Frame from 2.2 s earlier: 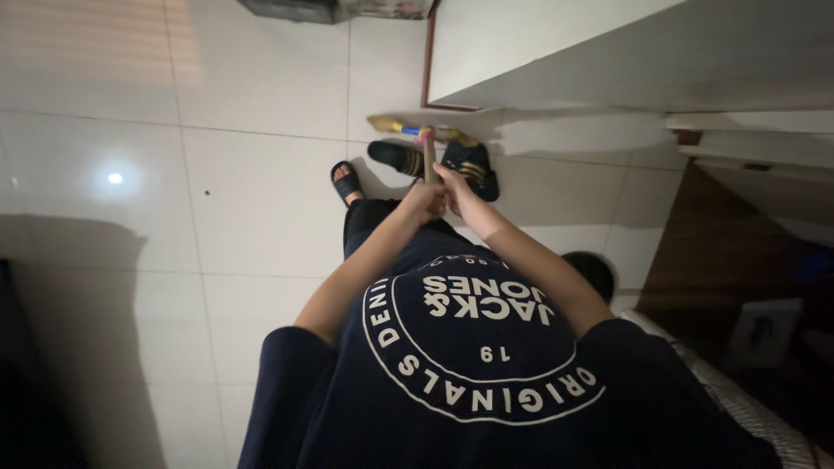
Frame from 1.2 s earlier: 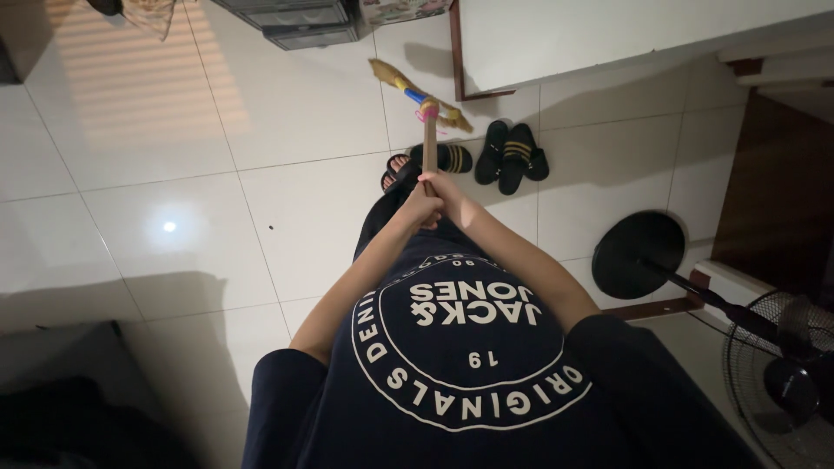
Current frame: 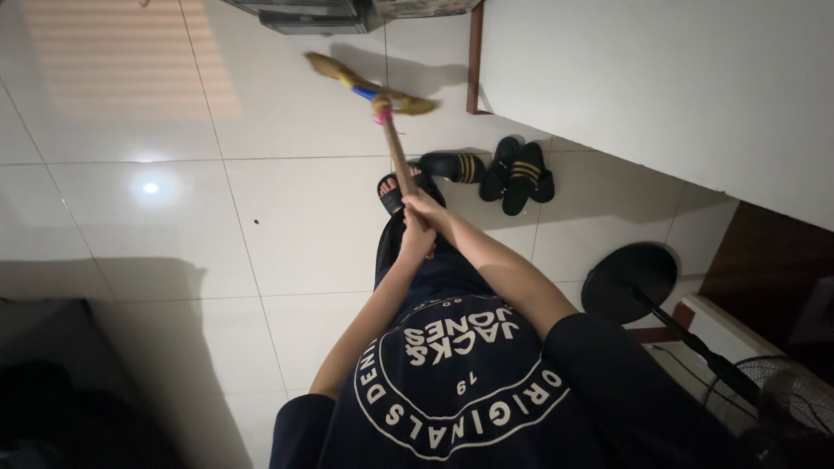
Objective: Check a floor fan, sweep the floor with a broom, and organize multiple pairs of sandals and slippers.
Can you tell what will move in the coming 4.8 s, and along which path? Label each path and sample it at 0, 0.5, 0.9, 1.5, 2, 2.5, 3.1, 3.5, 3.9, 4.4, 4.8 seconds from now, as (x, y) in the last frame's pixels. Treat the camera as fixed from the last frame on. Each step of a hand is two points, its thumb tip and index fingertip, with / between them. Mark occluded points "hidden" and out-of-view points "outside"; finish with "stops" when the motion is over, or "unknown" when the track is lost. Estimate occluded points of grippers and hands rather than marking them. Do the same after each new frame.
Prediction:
straw broom with wooden handle: (384, 117) (438, 121) (389, 128) (410, 113) (406, 95) (420, 71) (407, 82) (437, 67) (376, 94) (352, 113) (334, 113)
left hand: (431, 230)/(403, 208) (458, 234)/(440, 209) (440, 248)/(412, 221) (445, 224)/(419, 203) (444, 216)/(435, 197) (470, 124)/(471, 122) (470, 153)/(471, 148) (468, 92)/(475, 92) (398, 144)/(405, 138) (418, 180)/(421, 174) (370, 154)/(376, 148)
right hand: (401, 198)/(402, 189) (434, 197)/(437, 198) (407, 215)/(407, 206) (416, 193)/(418, 198) (419, 193)/(428, 173) (452, 130)/(457, 114) (448, 156)/(452, 140) (441, 120)/(452, 115) (397, 149)/(406, 147) (415, 181)/(414, 161) (372, 159)/(381, 153)

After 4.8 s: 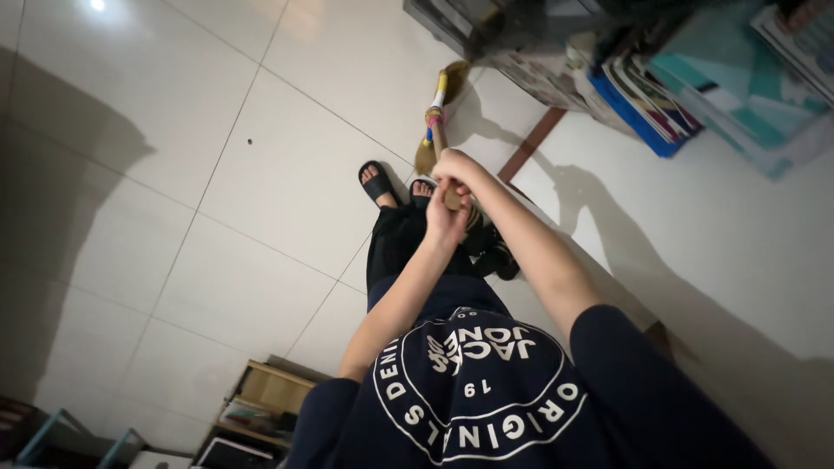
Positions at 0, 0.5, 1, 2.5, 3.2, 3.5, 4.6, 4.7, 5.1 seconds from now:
straw broom with wooden handle: (435, 124) (390, 128) (411, 108) (331, 60) (353, 74) (318, 75) (305, 180) (300, 189) (265, 162)
left hand: (445, 178)/(453, 176) (428, 212)/(437, 211) (406, 160)/(412, 160) (408, 135)/(417, 135) (444, 117)/(427, 111) (423, 134)/(409, 127) (391, 243)/(372, 231) (376, 244)/(363, 233) (329, 230)/(315, 218)
right hand: (437, 179)/(444, 178) (424, 205)/(424, 187) (410, 162)/(417, 157) (403, 140)/(392, 111) (422, 126)/(410, 110) (407, 139)/(388, 113) (371, 235)/(363, 218) (358, 238)/(355, 225) (315, 213)/(315, 201)

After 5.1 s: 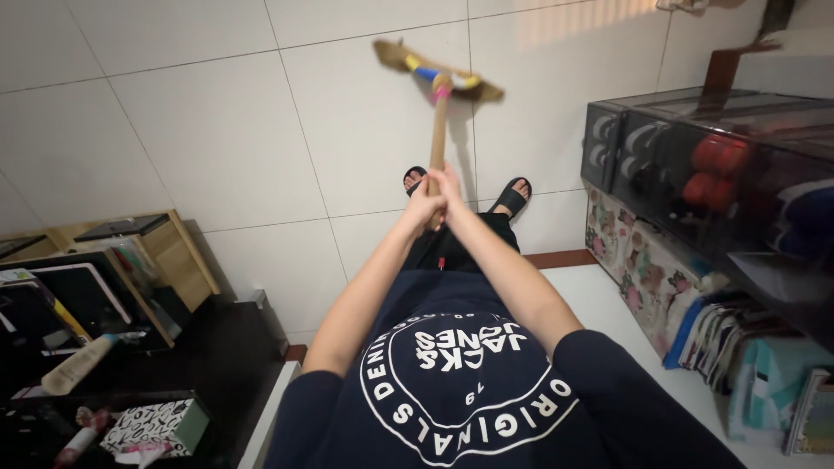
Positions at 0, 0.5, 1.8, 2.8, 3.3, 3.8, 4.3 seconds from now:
straw broom with wooden handle: (442, 95) (470, 91) (513, 43) outside outside outside outside
left hand: (446, 202)/(429, 174) (462, 237)/(442, 199) (547, 164)/(525, 145) (542, 123)/(516, 102) (530, 103)/(502, 75) (533, 92)/(512, 71) (547, 67)/(529, 45)
right hand: (430, 170)/(432, 157) (448, 194)/(454, 170) (514, 147)/(515, 120) (510, 104)/(517, 84) (501, 75)/(515, 44) (501, 78)/(505, 61) (510, 51)/(519, 26)

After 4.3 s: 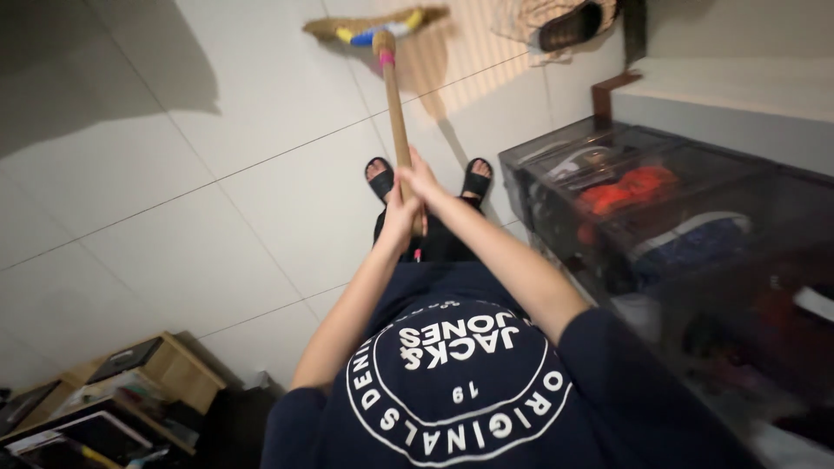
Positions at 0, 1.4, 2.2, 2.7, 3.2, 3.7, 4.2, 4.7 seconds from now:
straw broom with wooden handle: (387, 63) (514, 157) (447, 108) (501, 145) (437, 94) (518, 97) (578, 111) (535, 105)
left hand: (421, 195)/(407, 171) (542, 230)/(533, 216) (509, 205)/(484, 189) (530, 224)/(521, 216) (486, 194)/(464, 177) (507, 238)/(487, 210) (513, 237)/(513, 207) (486, 229)/(485, 198)
right hand: (398, 168)/(402, 141) (510, 203)/(508, 191) (464, 178)/(467, 158) (497, 202)/(497, 184) (445, 175)/(443, 159) (480, 200)/(491, 178) (514, 205)/(519, 191) (483, 188)/(472, 190)

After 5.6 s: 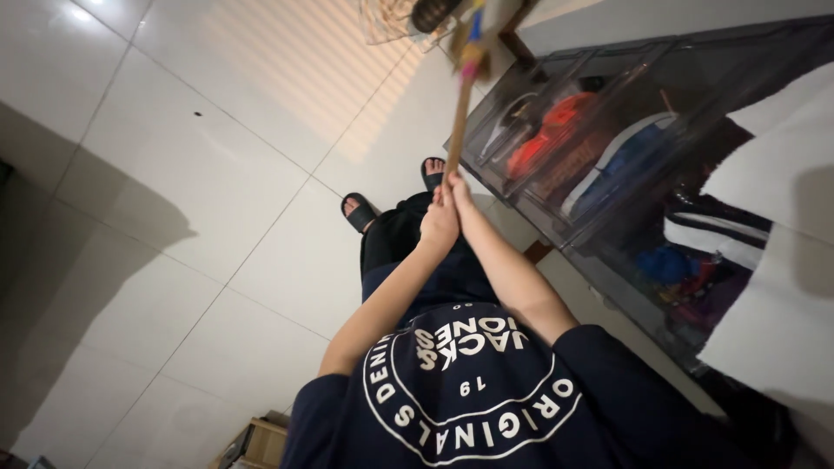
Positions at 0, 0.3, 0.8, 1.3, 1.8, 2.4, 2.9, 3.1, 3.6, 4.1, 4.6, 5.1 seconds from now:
straw broom with wooden handle: (468, 73) (383, 103) (376, 115) (318, 114) (333, 129) (233, 110) (259, 143) (235, 126) (193, 99) (203, 92) (147, 78) (137, 51)
left hand: (452, 210)/(441, 178) (403, 236)/(384, 210) (394, 258)/(371, 234) (393, 227)/(369, 215) (415, 228)/(399, 218) (354, 183)/(340, 181) (347, 210)/(338, 206) (327, 198)/(318, 193) (314, 190)/(302, 184) (305, 148)/(299, 150) (272, 138)/(262, 140) (233, 111)/(230, 117)
right hand: (451, 170)/(439, 181) (392, 194)/(388, 193) (377, 217)/(394, 200) (370, 205)/(378, 181) (391, 215)/(397, 182) (338, 180)/(329, 144) (339, 204)/(339, 177) (319, 190)/(319, 160) (299, 179)/(299, 143) (303, 151)/(295, 119) (265, 141)/(256, 105) (243, 113)/(241, 95)

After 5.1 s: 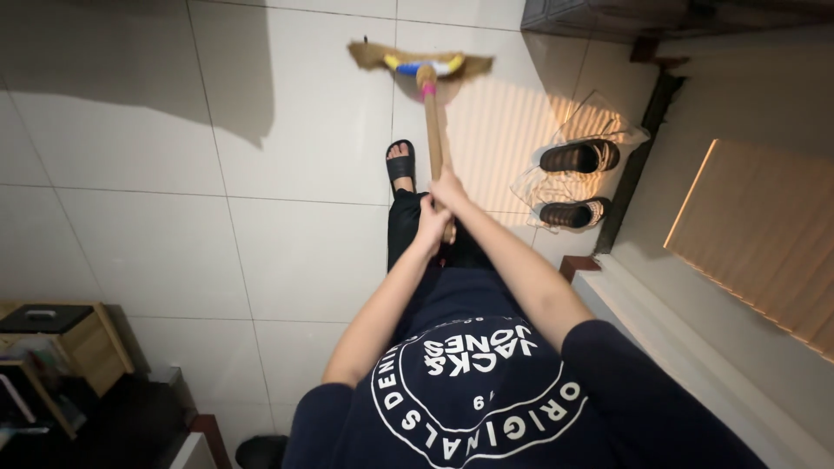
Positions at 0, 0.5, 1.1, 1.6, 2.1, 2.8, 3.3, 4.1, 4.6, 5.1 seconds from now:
straw broom with wooden handle: (429, 90) (425, 93) (428, 40) (443, 88) (433, 35) outside outside outside outside outside
left hand: (453, 207)/(436, 192) (441, 234)/(426, 212) (442, 158)/(428, 141) (477, 183)/(460, 172) (487, 128)/(469, 118) outside/(560, 1) outside outside (730, 156)/outside (598, 320)/(716, 376)
right hand: (432, 179)/(440, 166) (420, 199)/(437, 175) (422, 129)/(440, 110) (450, 165)/(460, 153) (454, 111)/(461, 97) (548, 23)/outside outside outside (785, 161)/outside (642, 335)/(661, 383)

